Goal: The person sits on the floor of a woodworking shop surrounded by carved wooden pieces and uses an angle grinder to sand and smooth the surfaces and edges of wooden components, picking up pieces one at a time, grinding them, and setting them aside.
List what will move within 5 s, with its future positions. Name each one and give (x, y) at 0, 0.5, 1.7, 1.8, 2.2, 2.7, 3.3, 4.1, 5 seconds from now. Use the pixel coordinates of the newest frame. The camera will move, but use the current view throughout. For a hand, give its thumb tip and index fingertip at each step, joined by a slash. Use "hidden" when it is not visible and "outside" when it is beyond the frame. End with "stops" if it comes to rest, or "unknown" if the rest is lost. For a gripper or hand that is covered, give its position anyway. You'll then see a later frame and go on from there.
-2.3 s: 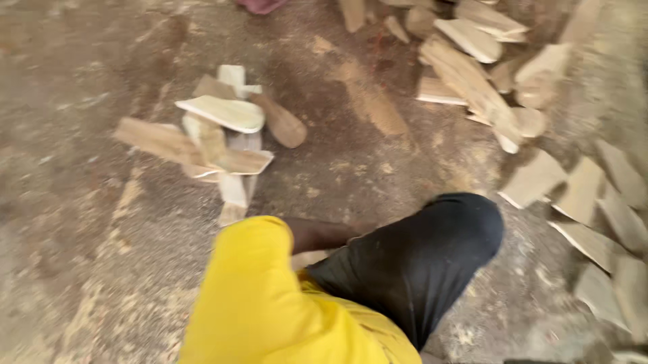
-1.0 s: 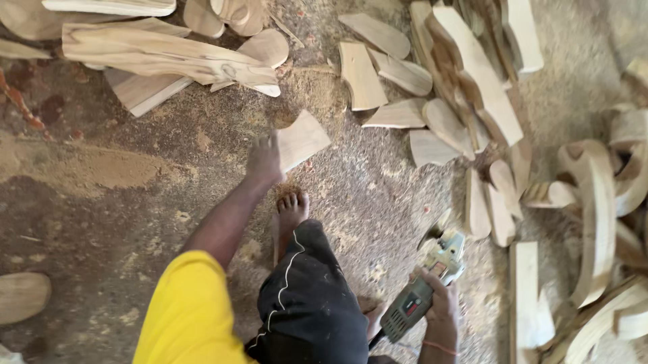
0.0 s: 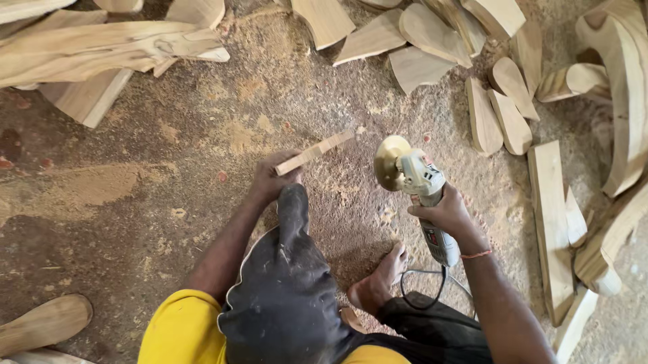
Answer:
grey angle grinder with sanding disc: (422, 194) (412, 190) (417, 166) (423, 165) (420, 190) (418, 208) (381, 204) stops
short flat wooden piece with notched edge: (313, 154) (330, 171) (334, 167) (333, 166) (330, 157) (325, 152) (319, 166) stops
left hand: (302, 171)/(303, 157) (312, 183)/(315, 171) (318, 182)/(321, 169) (317, 182)/(319, 169) (323, 174)/(320, 160) (313, 150)/(310, 153) (311, 157)/(299, 167) stops
right hand: (411, 209)/(425, 183) (397, 206)/(410, 179) (415, 195)/(439, 173) (418, 198)/(443, 175) (406, 204)/(421, 183) (406, 211)/(412, 202) (367, 216)/(384, 198) stops

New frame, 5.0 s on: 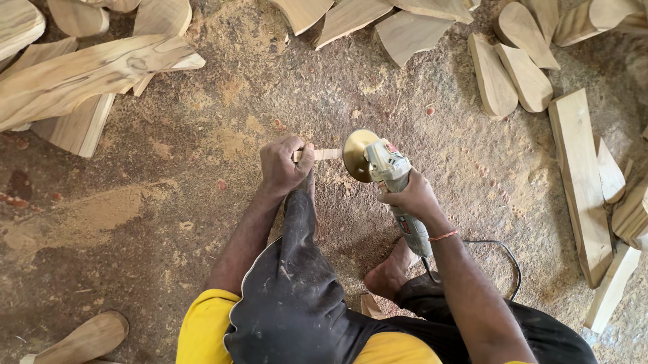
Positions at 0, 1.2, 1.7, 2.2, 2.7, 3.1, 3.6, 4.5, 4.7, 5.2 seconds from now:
grey angle grinder with sanding disc: (392, 182) (397, 183) (429, 187) (438, 179) (448, 175) (444, 172) (446, 173) (389, 190) (381, 184) (396, 189)
short flat wooden piece with notched edge: (318, 155) (323, 152) (321, 135) (307, 122) (287, 107) (262, 112) (314, 104) (336, 147) stops
left hand: (309, 145)/(300, 157) (316, 142)/(306, 153) (306, 109)/(299, 105) (274, 108)/(274, 97) (262, 93)/(263, 87) (293, 131)/(238, 118) (309, 144)/(294, 131) (329, 133)/(324, 139) (326, 131)/(322, 137) (323, 131)/(319, 139)
right hand: (380, 198)/(396, 175) (387, 199)/(402, 178) (414, 201)/(434, 188) (421, 193)/(437, 180) (433, 185)/(448, 172) (431, 183)/(445, 168) (430, 183)/(444, 169) (377, 205)/(389, 186) (369, 201)/(380, 180) (382, 204)/(400, 182)

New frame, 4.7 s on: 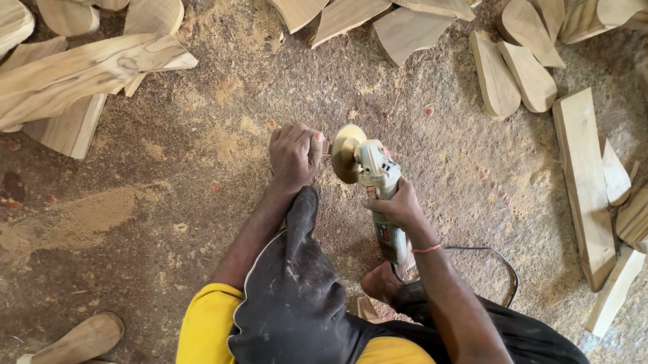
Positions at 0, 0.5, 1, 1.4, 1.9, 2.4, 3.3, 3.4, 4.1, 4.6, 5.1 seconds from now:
grey angle grinder with sanding disc: (379, 186) (393, 191) (383, 186) (393, 190) (387, 187) (407, 191) (418, 173) (419, 174) (405, 170) (399, 168) (405, 169)
short flat wooden piece with notched edge: (326, 148) (328, 148) (326, 147) (330, 148) (327, 145) (291, 142) (340, 138) stops
left hand: (321, 133)/(317, 139) (318, 133)/(314, 140) (319, 132)/(315, 138) (320, 132)/(314, 139) (322, 132)/(316, 137) (272, 122)/(265, 126) (315, 141)/(307, 143) (318, 135)/(312, 139) (317, 137)/(310, 138) stops
right hand: (366, 204)/(377, 182) (379, 206)/(398, 184) (369, 203)/(384, 179) (379, 206)/(396, 184) (374, 204)/(389, 181) (393, 205)/(408, 186) (402, 189)/(417, 172) (403, 188)/(421, 171) (390, 186)/(408, 166) (386, 184)/(400, 167) (389, 186)/(406, 166)

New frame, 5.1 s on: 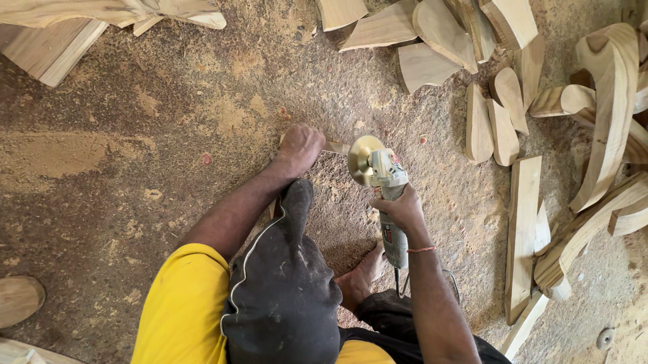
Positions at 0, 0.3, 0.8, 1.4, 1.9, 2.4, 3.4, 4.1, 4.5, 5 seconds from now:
grey angle grinder with sanding disc: (388, 190) (395, 187) (391, 190) (387, 188) (395, 195) (385, 192) (379, 191) (393, 195) (419, 202) (408, 207)
left hand: (310, 142)/(305, 138) (310, 142)/(305, 137) (309, 140)/(306, 138) (311, 140)/(308, 136) (310, 140)/(304, 137) (312, 141)/(307, 138) (312, 138)/(309, 138) (314, 139)/(307, 136) (312, 142)/(306, 137) (313, 136)/(319, 124)
right hand: (372, 203)/(389, 188) (381, 203)/(400, 190) (376, 201)/(395, 187) (371, 200)/(389, 185) (379, 206)/(395, 196) (368, 204)/(385, 192) (363, 203)/(379, 190) (377, 206)/(398, 195) (400, 212)/(426, 205) (392, 214)/(408, 207)

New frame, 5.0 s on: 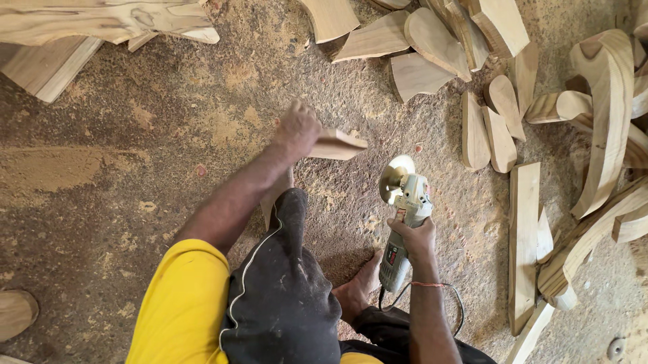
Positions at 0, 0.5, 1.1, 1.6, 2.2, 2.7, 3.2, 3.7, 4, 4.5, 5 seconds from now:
grey angle grinder with sanding disc: (405, 215) (399, 221) (353, 217) (351, 220) (352, 217) (348, 211) (347, 211) (349, 215) (352, 216) (411, 193) (410, 192)
short flat wooden piece with notched edge: (332, 145) (300, 153) (289, 160) (287, 157) (288, 157) (282, 156) (281, 155) (284, 156) (290, 158) (150, 175) (2, 300)
left hand: (309, 146)/(314, 134) (291, 162)/(287, 151) (289, 166)/(282, 159) (291, 162)/(281, 155) (293, 166)/(282, 156) (292, 162)/(278, 158) (291, 161)/(281, 156) (293, 164)/(281, 155) (295, 167)/(284, 155) (138, 156)/(103, 152) (134, 136)/(120, 129)
right hand: (390, 223)/(406, 215) (390, 228)/(392, 217) (343, 227)/(345, 209) (340, 223)/(345, 210) (342, 223)/(347, 211) (336, 222)/(342, 208) (337, 222)/(344, 205) (337, 222)/(344, 208) (345, 222)/(348, 210) (408, 185)/(403, 178) (406, 185)/(405, 176)

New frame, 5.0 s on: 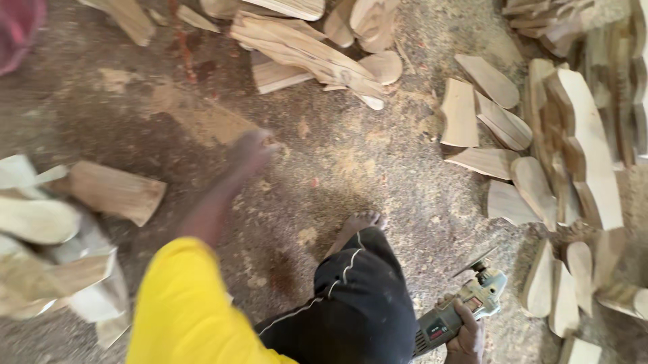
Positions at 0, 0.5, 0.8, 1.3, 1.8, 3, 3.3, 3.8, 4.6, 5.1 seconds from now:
grey angle grinder with sanding disc: (458, 308) (468, 335) (454, 326) (441, 347) (451, 324) (459, 324) (462, 329) (441, 301) (439, 308) (456, 321)
long wavy-edged wooden plank with dark grain: (307, 57) (307, 62) (320, 127) (396, 218) (371, 229) (367, 223) (366, 230) (365, 230) (360, 230) (360, 229)
left hand: (285, 144)/(276, 135) (378, 104)/(370, 116) (321, 202)/(303, 186) (335, 216)/(331, 205) (305, 211)/(310, 202) (358, 228)/(354, 219) (359, 234)/(363, 222) (355, 233)/(363, 221) stops
right hand: (458, 299)/(458, 291) (464, 330)/(462, 322) (453, 321)/(455, 312) (446, 337)/(452, 328) (436, 328)/(453, 325) (442, 325)/(455, 323) (444, 327)/(458, 324) (425, 308)/(441, 300) (422, 314)/(438, 307) (437, 321)/(452, 320)

